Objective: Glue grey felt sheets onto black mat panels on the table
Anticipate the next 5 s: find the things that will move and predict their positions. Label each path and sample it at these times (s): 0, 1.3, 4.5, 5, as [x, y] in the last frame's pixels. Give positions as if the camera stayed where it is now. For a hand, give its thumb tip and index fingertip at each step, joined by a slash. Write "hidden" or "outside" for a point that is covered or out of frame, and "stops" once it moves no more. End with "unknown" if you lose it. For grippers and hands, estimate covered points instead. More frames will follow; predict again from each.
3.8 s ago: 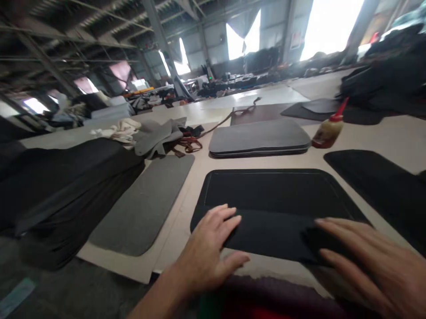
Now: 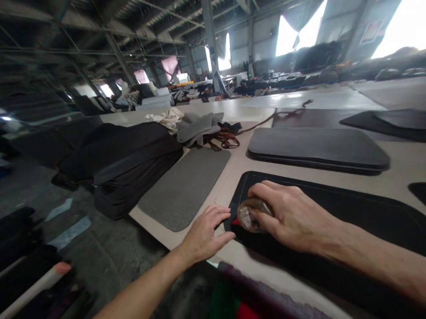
glue bottle with red nozzle: [252, 215] [423, 261] hidden hidden
left hand: [235, 235]/[234, 217] [232, 230]/[233, 215] [190, 219]/[189, 214] [186, 217]/[189, 222]
right hand: [258, 209]/[255, 208] [364, 233]/[363, 235] unknown

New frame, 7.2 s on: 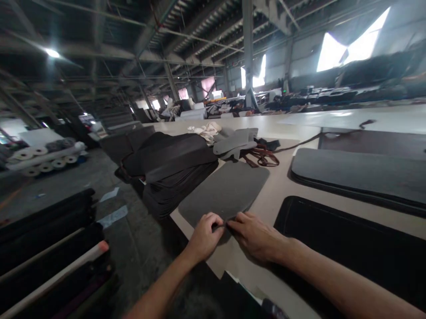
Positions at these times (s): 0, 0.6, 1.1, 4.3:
grey felt sheet: [226, 192] [218, 188] [242, 190] [345, 236]
left hand: [224, 228]/[222, 229] [205, 209]/[206, 214] [214, 214]/[214, 222] [269, 200]/[262, 199]
right hand: [237, 235]/[229, 231] [244, 190]/[243, 190] [280, 141]/[264, 154] unknown

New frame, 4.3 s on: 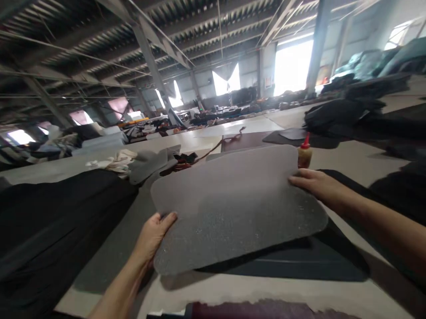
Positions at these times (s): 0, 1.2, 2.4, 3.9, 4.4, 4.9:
grey felt sheet: [236, 211] [250, 230] [250, 232] [259, 231] stops
left hand: [177, 214]/[176, 216] [195, 224]/[193, 226] [195, 226]/[192, 228] [198, 228]/[198, 231] [201, 232]/[199, 231] [214, 224]/[214, 220]

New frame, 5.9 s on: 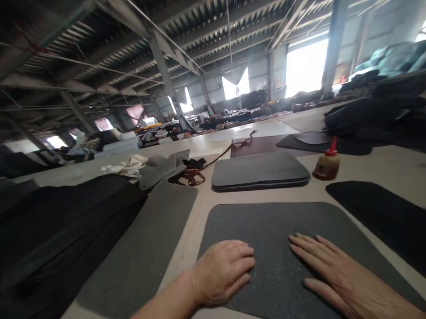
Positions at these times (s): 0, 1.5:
left hand: [246, 277]/[256, 263] [228, 221]/[220, 205]
right hand: [306, 285]/[287, 250] [346, 281]/[325, 259]

